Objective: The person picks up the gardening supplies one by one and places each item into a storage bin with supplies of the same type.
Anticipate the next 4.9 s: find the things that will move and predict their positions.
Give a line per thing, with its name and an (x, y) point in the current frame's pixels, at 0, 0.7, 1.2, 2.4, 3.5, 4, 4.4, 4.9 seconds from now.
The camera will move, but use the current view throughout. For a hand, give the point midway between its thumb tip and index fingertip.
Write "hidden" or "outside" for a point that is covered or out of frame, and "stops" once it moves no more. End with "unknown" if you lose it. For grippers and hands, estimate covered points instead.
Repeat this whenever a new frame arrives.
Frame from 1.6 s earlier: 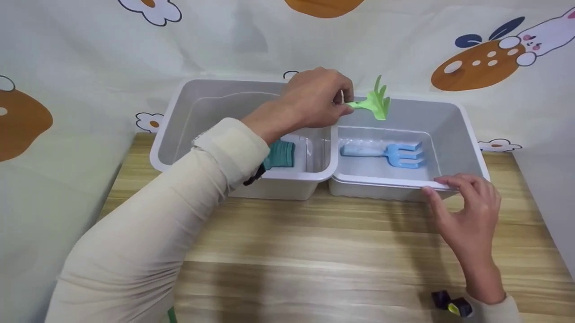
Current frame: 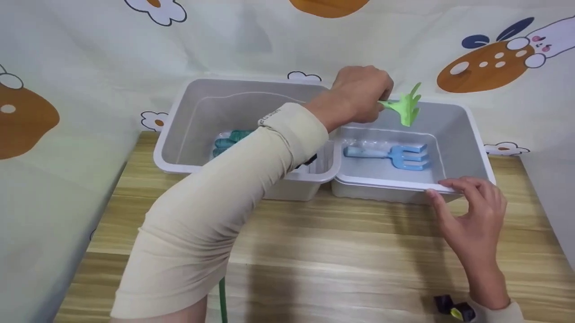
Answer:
green hand rake with wooden handle: (394, 106) (411, 112) (396, 132) (392, 152) stops
left hand: (380, 110) (396, 116) (389, 113) (346, 106) (305, 122) (292, 172) (300, 204) (294, 205)

